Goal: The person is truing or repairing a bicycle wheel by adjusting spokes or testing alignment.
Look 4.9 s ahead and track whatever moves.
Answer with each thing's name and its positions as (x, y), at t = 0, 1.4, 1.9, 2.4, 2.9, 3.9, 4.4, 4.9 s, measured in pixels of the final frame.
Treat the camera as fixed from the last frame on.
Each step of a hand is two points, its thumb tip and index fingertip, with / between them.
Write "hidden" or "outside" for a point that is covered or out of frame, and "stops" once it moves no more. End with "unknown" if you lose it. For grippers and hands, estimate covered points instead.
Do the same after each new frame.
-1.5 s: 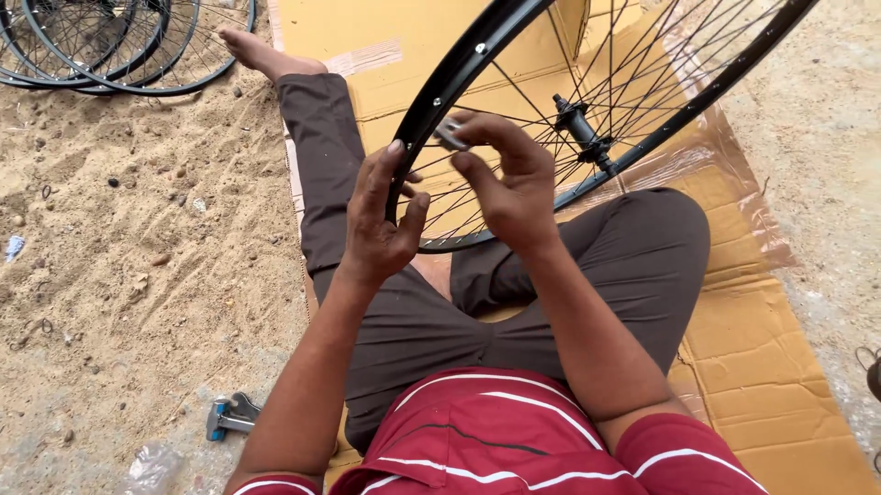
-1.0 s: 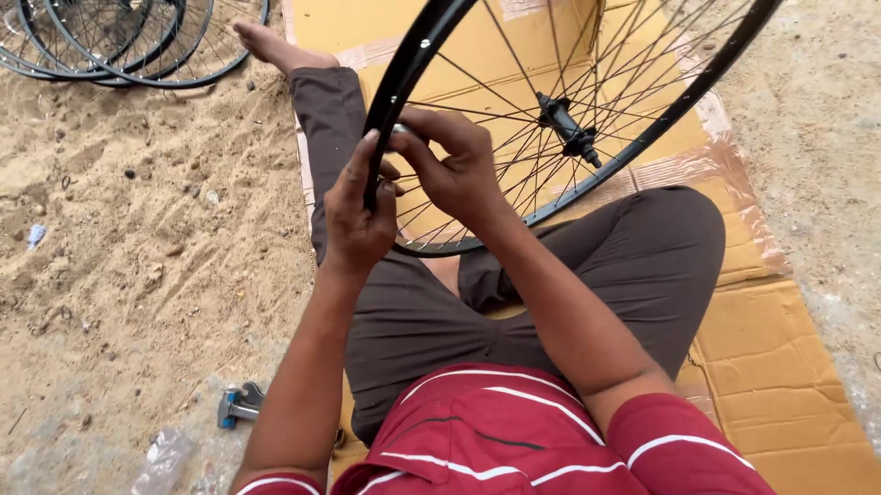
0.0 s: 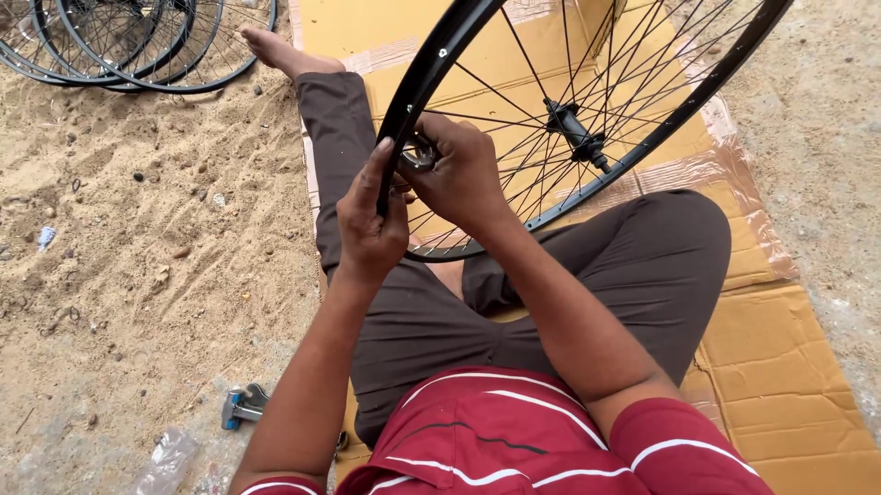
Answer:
round metal spoke wrench: (417, 154) (417, 152) (413, 154) (405, 156) (409, 144) (412, 151) (435, 131) (428, 147)
left hand: (394, 184)/(386, 140) (390, 188)/(387, 140) (386, 189)/(388, 139) (385, 181)/(380, 135) (387, 182)/(379, 133) (389, 187)/(383, 138) (406, 186)/(399, 125) (410, 199)/(402, 136)
right hand: (395, 150)/(405, 131) (428, 162)/(411, 132) (407, 145)/(414, 126) (395, 175)/(393, 136) (416, 151)/(402, 125) (406, 154)/(406, 115) (429, 152)/(434, 133) (439, 132)/(427, 138)

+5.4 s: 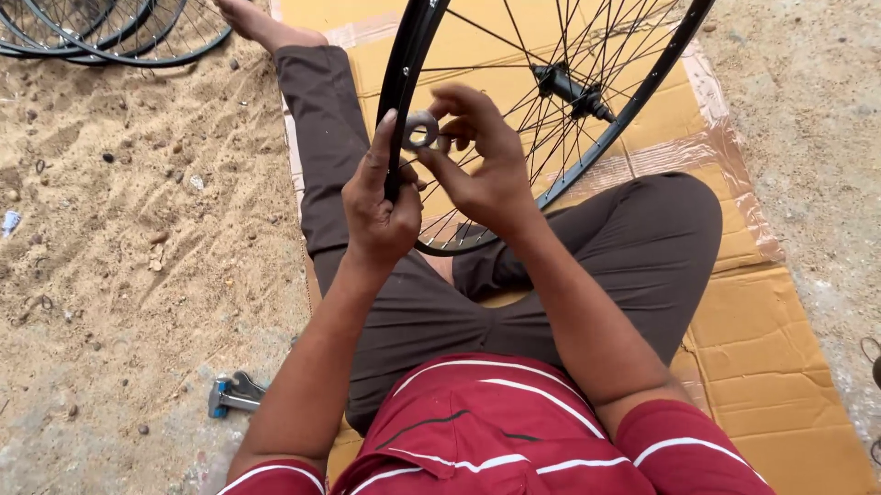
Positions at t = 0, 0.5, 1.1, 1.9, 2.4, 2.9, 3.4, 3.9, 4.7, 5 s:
round metal spoke wrench: (420, 131) (418, 135) (415, 140) (407, 142) (402, 136) (425, 92) (415, 92) (436, 96) (429, 96) (431, 90)
left hand: (399, 183)/(387, 112) (396, 187)/(387, 118) (394, 189)/(384, 123) (385, 188)/(374, 127) (387, 186)/(373, 127) (391, 191)/(378, 129) (389, 193)/(375, 132) (398, 186)/(387, 129) (409, 169)/(388, 115) (405, 166)/(382, 109)
right hand: (420, 151)/(432, 106) (415, 138)/(414, 108) (413, 146)/(415, 101) (408, 162)/(395, 119) (398, 179)/(406, 125) (423, 101)/(423, 58) (398, 119)/(402, 69) (427, 133)/(439, 96) (408, 116)/(417, 66) (432, 118)/(423, 73)

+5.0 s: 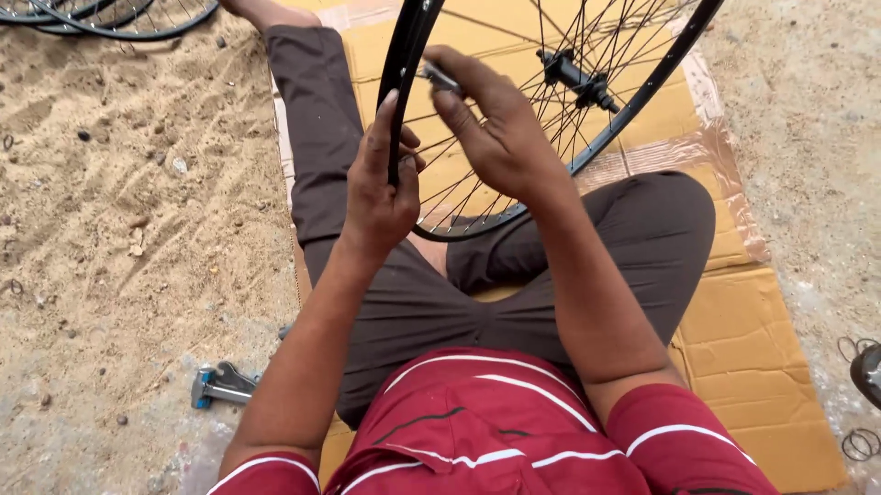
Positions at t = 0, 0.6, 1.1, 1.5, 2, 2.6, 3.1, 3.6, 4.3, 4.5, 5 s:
black spoked bicycle wheel: (575, 78) (587, 80) (535, 80) (549, 96) (556, 103) (557, 120) (554, 112) (575, 119) (572, 108) (568, 112) (546, 121)
round metal spoke wrench: (440, 78) (444, 83) (490, 34) (417, 66) (431, 73) (441, 108) (427, 105) (432, 111) (417, 94) (442, 97) (471, 104)
left hand: (406, 156)/(388, 96) (413, 161)/(405, 100) (370, 112)/(361, 48) (397, 119)/(379, 63) (401, 123)/(394, 67) (404, 140)/(410, 84) (395, 143)/(402, 88) (395, 145)/(406, 97) (380, 131)/(386, 83) (401, 138)/(408, 89) (428, 146)/(430, 96)
right hand: (440, 107)/(433, 61) (426, 78)/(442, 26) (478, 62)/(495, 44) (426, 82)/(414, 47) (450, 51)/(417, 66) (425, 97)/(421, 77) (426, 130)/(429, 91) (394, 107)/(405, 56) (417, 115)/(424, 56) (428, 93)/(413, 70) (439, 89)/(437, 74)

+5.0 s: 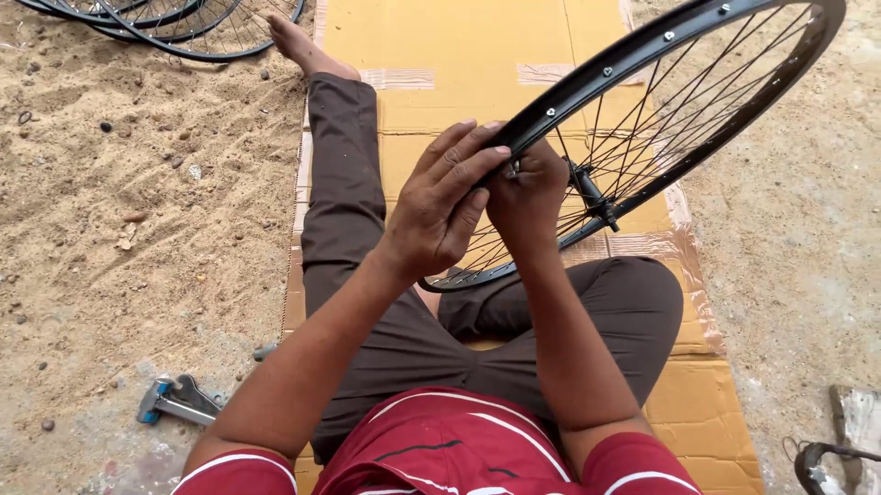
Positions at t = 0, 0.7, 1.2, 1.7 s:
black spoked bicycle wheel: (589, 190) (592, 180) (601, 154) (576, 154)
round metal spoke wrench: (512, 169) (533, 180) (572, 146) (567, 175)
left hand: (484, 189)/(502, 150) (502, 200)/(518, 164) (476, 211)/(501, 163) (478, 211)/(508, 166)
right hand: (489, 151)/(490, 140) (516, 166)/(514, 157) (560, 150)/(575, 135) (577, 174)/(576, 164)

